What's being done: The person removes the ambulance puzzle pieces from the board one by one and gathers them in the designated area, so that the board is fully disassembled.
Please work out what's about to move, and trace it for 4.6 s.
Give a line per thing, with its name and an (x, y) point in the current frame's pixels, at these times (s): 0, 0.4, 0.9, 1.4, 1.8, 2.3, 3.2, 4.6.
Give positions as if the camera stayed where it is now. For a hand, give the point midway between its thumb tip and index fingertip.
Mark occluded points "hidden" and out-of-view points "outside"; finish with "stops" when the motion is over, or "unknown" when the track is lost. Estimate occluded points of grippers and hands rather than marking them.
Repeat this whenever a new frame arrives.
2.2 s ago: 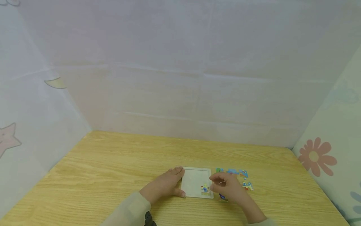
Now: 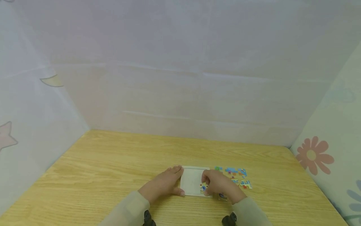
yellow corner puzzle piece with blue wheel: (204, 188) (204, 188) (205, 187) (206, 185) (210, 183) (222, 182) (240, 186) (249, 194)
right hand: (199, 189) (199, 189) (198, 189) (200, 182) (204, 180) (215, 179) (234, 183) (244, 192)

